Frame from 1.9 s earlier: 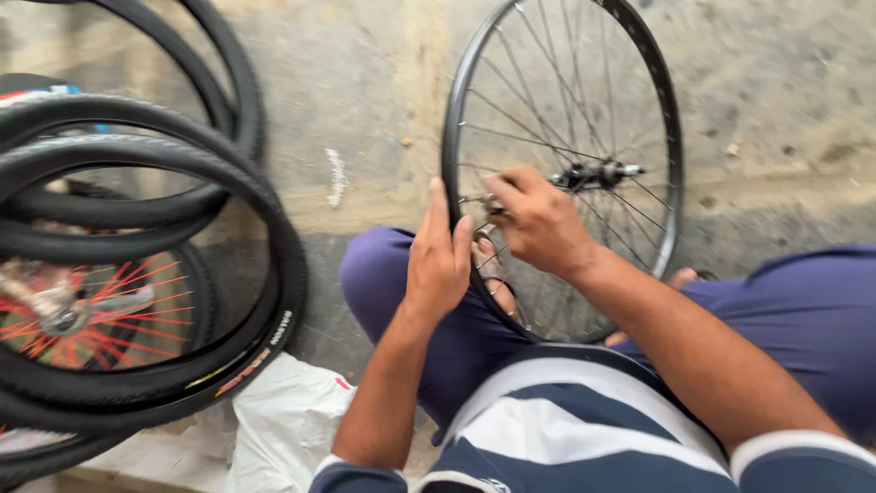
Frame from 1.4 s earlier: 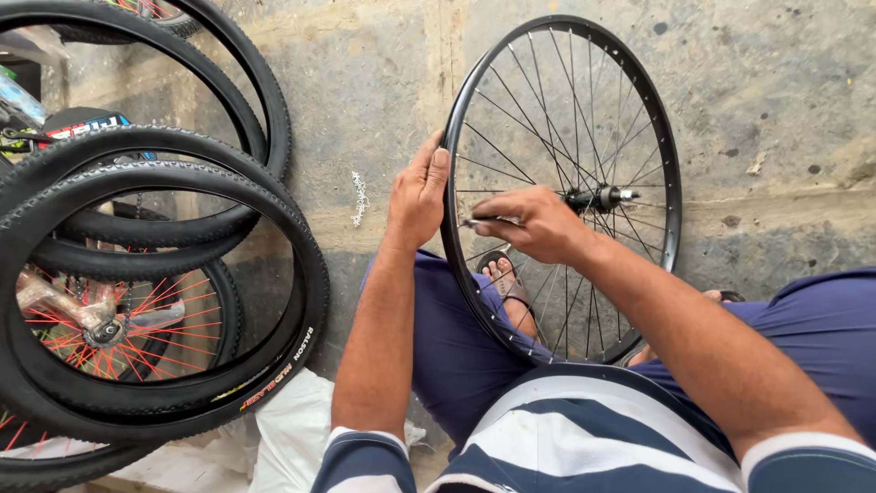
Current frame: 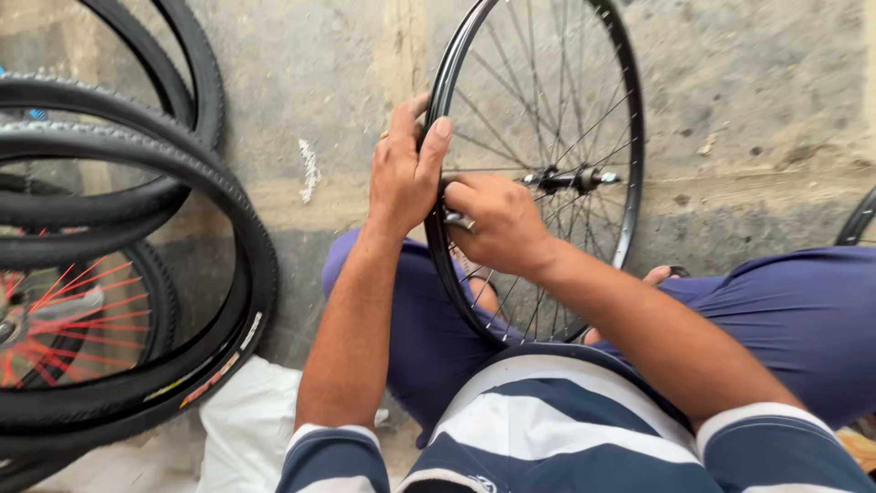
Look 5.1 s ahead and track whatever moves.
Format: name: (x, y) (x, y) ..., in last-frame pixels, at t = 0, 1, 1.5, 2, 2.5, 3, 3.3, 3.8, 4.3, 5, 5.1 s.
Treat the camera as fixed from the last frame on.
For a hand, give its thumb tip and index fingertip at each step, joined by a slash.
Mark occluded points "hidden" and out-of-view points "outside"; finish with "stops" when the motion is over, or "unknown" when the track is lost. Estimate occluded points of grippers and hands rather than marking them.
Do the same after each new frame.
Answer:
black spoked bicycle wheel: (537, 164) (546, 186) (559, 179) (546, 167) (553, 171) (556, 179) (549, 182) (547, 171) (549, 162) (548, 160) (534, 173)
small metal spoke wrench: (458, 219) (462, 201) (477, 174) (467, 197) (465, 193) (462, 188) (462, 197) (461, 203) (460, 210) (485, 187) (484, 193)
left hand: (444, 120)/(428, 97) (451, 120)/(438, 90) (468, 223)/(458, 190) (452, 143)/(443, 118) (456, 123)/(441, 98) (456, 128)/(436, 99) (456, 140)/(436, 110) (454, 146)/(437, 116) (456, 150)/(436, 117) (456, 217)/(430, 175) (435, 167)/(411, 129)
right hand: (456, 235)/(461, 217) (457, 234)/(438, 214) (465, 150)/(459, 156) (473, 218)/(472, 195) (452, 189)/(464, 177) (460, 222)/(445, 189) (455, 236)/(453, 221) (463, 223)/(448, 191) (474, 210)/(458, 191) (477, 210)/(478, 165) (476, 213)/(481, 178)

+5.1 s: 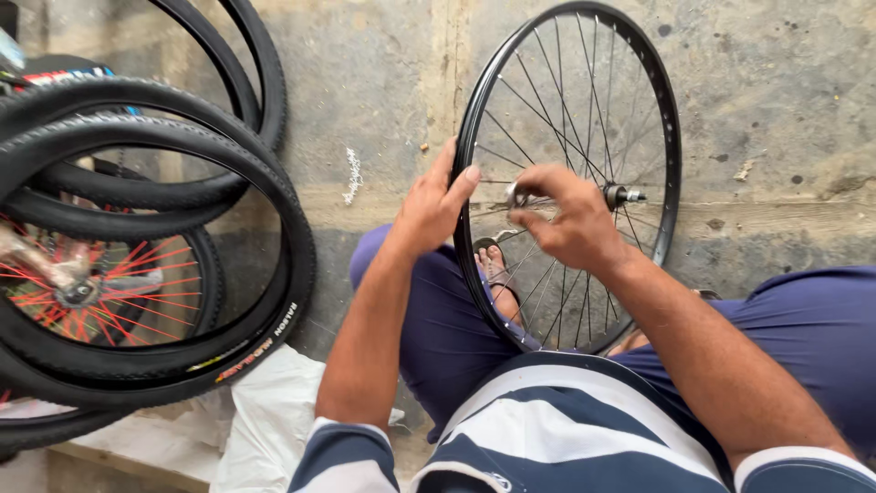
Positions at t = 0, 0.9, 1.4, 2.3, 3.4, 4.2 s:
small metal spoke wrench: (519, 196) (481, 198) (488, 209) (485, 218) (490, 215) (489, 212)
left hand: (475, 170)/(457, 136) (472, 157)/(466, 134) (484, 151)/(468, 135) stops
right hand: (509, 213)/(517, 181) (482, 201)/(477, 206) (496, 222)/(489, 199) (485, 239)/(475, 222) (485, 239)/(485, 223) (483, 226)/(492, 211)

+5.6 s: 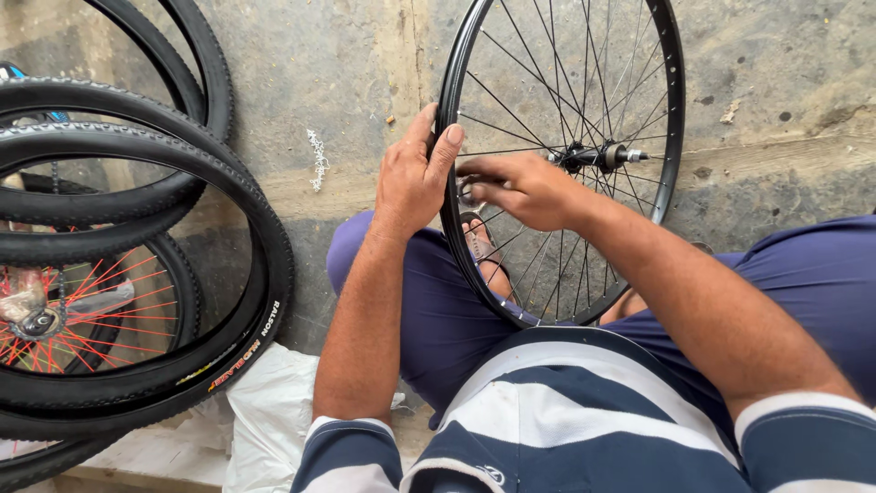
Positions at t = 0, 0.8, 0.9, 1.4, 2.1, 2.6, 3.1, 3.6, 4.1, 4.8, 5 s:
small metal spoke wrench: (468, 193) (487, 130) (496, 124) (462, 192) (464, 198) (473, 197) (471, 208) (467, 196) (465, 196) (481, 193) (465, 196)
left hand: (457, 128)/(439, 107) (462, 157)/(436, 110) (460, 117)/(439, 72) (449, 109)/(432, 73) (446, 106)/(432, 73) (456, 106)/(441, 74) (461, 114)/(444, 84) stops
right hand: (475, 194)/(464, 171) (489, 121)/(488, 118) (499, 134)/(498, 116) (464, 195)/(450, 180) (468, 216)/(462, 184) (468, 224)/(467, 191) (462, 208)/(472, 194) (465, 215)/(468, 188) (469, 201)/(457, 180) (483, 203)/(477, 184) (469, 205)/(454, 181)

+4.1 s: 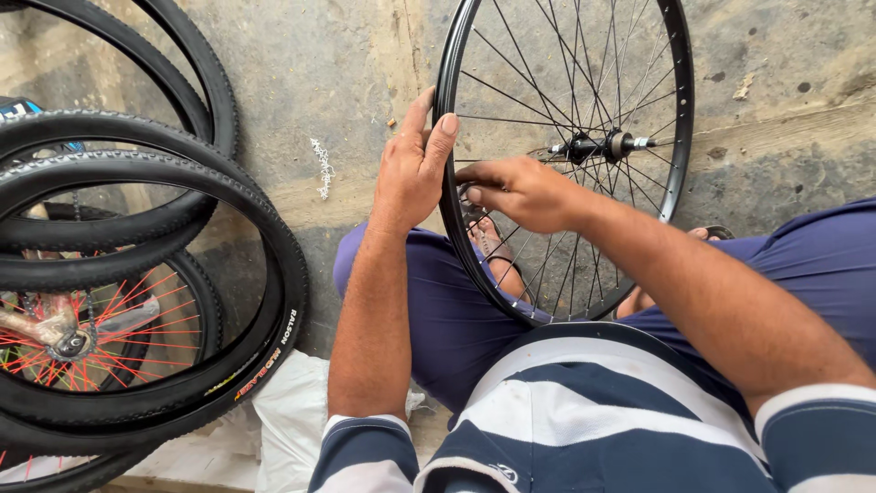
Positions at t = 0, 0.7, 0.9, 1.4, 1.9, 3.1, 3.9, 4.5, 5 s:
small metal spoke wrench: (469, 197) (486, 193) (469, 197) (472, 206) (514, 146) (462, 182) (465, 186) (475, 198) (474, 187)
left hand: (452, 118)/(434, 89) (454, 121)/(435, 90) (454, 118)/(435, 88) (457, 127)/(440, 95) (451, 178)/(423, 134) (436, 119)/(422, 98) (453, 120)/(436, 102) (459, 122)/(443, 111) (460, 123)/(443, 110)
right hand: (474, 202)/(461, 181) (488, 204)/(481, 184) (474, 207)/(458, 183) (471, 209)/(482, 199) (514, 163)/(515, 142) (461, 201)/(453, 174) (470, 198)/(450, 185) (463, 201)/(467, 177) (472, 200)/(473, 178)

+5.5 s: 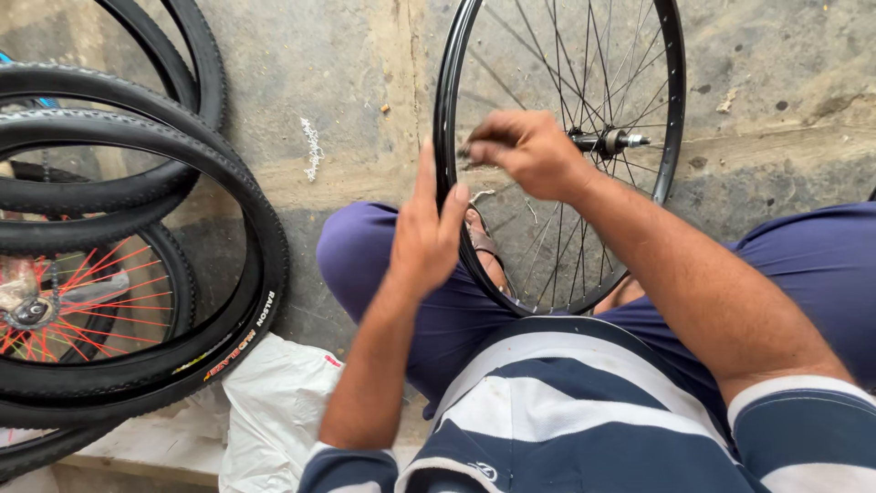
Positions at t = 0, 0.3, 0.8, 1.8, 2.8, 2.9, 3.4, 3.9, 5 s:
black spoked bicycle wheel: (560, 133) (550, 132) (551, 130) (550, 139) (547, 133) (547, 134) (553, 136) (556, 131) (540, 132)
small metal spoke wrench: (467, 152) (475, 181) (456, 181) (465, 194) (466, 201) (460, 203) (468, 193) (461, 193) (460, 165)
left hand: (461, 185)/(425, 135) (440, 112)/(417, 68) (426, 100)/(418, 70) (454, 107)/(429, 65) (455, 112)/(434, 74) (453, 112)/(432, 75) (453, 111)/(432, 73) (454, 110)/(433, 73) (430, 112)/(407, 71)
right hand: (477, 155)/(471, 146) (481, 200)/(481, 181) (457, 202)/(445, 168) (475, 201)/(458, 174) (465, 220)/(447, 202) (467, 215)/(456, 194) (467, 201)/(464, 181) (460, 219)/(454, 181) (457, 188)/(459, 169)

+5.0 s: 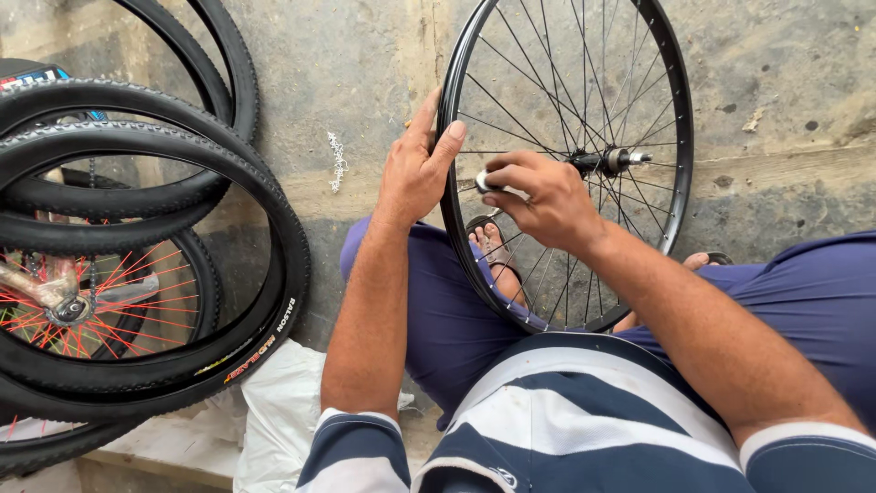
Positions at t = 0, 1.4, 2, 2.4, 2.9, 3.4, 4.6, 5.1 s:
small metal spoke wrench: (486, 181) hidden (479, 197) (484, 185) (491, 190) (500, 195) (490, 206) (486, 201)
left hand: (458, 130)/(437, 91) (473, 122)/(454, 92) (467, 119)/(455, 96) (472, 110)/(457, 84) (493, 216)/(448, 170) (475, 137)/(452, 101) stops
right hand: (482, 203)/(485, 184) (478, 208)/(484, 200) (476, 214)/(478, 191) (482, 205)/(474, 179) (486, 203)/(481, 185) (504, 207)/(503, 190) (492, 220)/(479, 190) (482, 225)/(484, 198)

